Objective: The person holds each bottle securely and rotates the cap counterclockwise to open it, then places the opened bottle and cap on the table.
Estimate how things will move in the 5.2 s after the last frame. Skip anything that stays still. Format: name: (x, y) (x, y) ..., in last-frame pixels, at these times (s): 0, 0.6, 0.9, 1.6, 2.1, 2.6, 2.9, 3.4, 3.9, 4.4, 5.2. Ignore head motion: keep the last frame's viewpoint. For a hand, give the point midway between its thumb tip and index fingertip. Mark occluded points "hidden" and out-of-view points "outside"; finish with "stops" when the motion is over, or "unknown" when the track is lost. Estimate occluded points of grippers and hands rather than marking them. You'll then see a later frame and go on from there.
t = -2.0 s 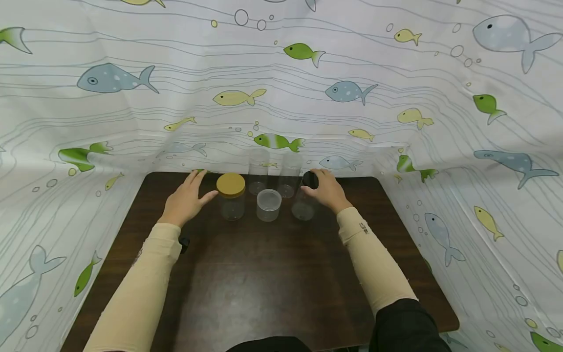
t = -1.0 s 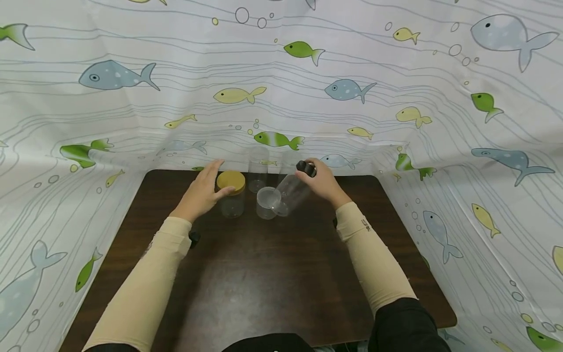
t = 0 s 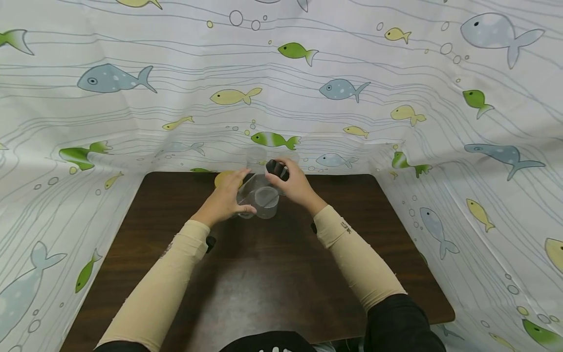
tall clear plastic jar: (256, 188) (251, 190) (248, 192) (246, 192) (247, 194) (247, 193) (247, 194) (246, 195) (245, 195) (248, 196) (244, 193)
black lid with white liner: (278, 170) (270, 173) (267, 175) (263, 176) (264, 177) (264, 178) (264, 179) (263, 180) (261, 180) (265, 179) (259, 175)
right hand: (266, 166) (258, 169) (255, 170) (258, 170) (259, 173) (258, 175) (260, 176) (258, 176) (256, 176) (263, 174) (261, 173)

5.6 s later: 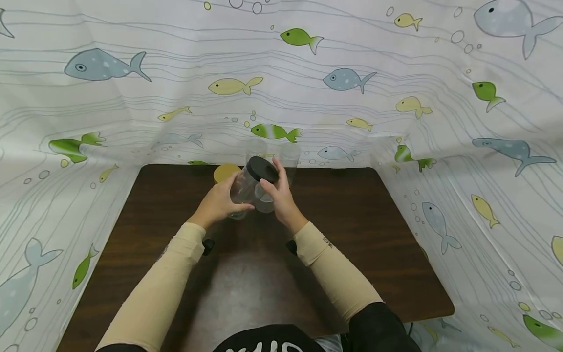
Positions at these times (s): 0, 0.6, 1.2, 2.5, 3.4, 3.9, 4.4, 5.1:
right hand: (263, 167) (262, 169) (267, 170) (260, 174) (260, 178) (258, 178) (260, 180) (252, 179)

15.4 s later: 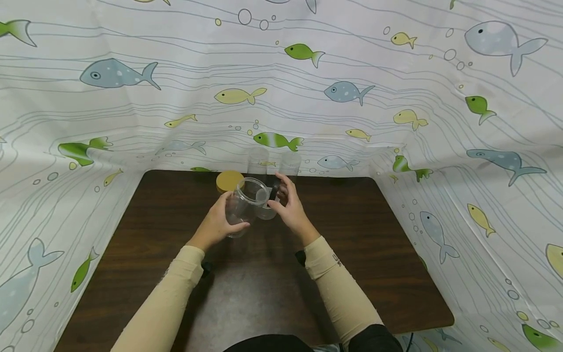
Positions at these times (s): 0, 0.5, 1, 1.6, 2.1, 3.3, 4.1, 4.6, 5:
tall clear plastic jar: (244, 203) (241, 204) (240, 206) (238, 208) (236, 213) (231, 219) stops
black lid with white liner: (275, 193) (273, 195) (277, 196) (279, 198) (283, 201) (300, 214) (307, 224) stops
left hand: (235, 209) (234, 210) (232, 210) (231, 213) (230, 218) (225, 223) stops
right hand: (268, 187) (272, 192) (276, 197) (280, 202) (284, 208) (298, 222) (303, 231) (303, 234) (304, 236)

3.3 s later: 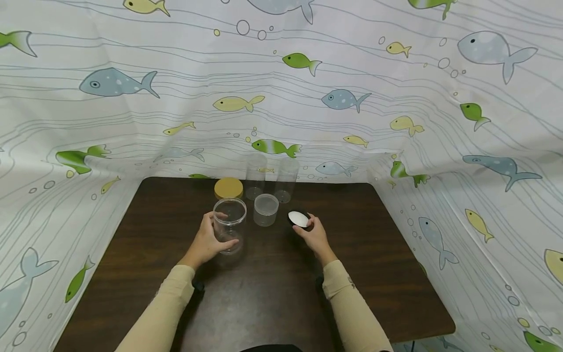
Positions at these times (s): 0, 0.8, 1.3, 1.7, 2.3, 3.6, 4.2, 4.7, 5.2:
black lid with white liner: (299, 220) (305, 230) stops
left hand: (223, 230) (223, 231) (223, 231) (223, 232) (223, 233) (211, 226) (198, 210) (208, 210) (216, 205)
right hand: (296, 228) (302, 237) (302, 240) (303, 242) (303, 244) (301, 241) (302, 238) stops

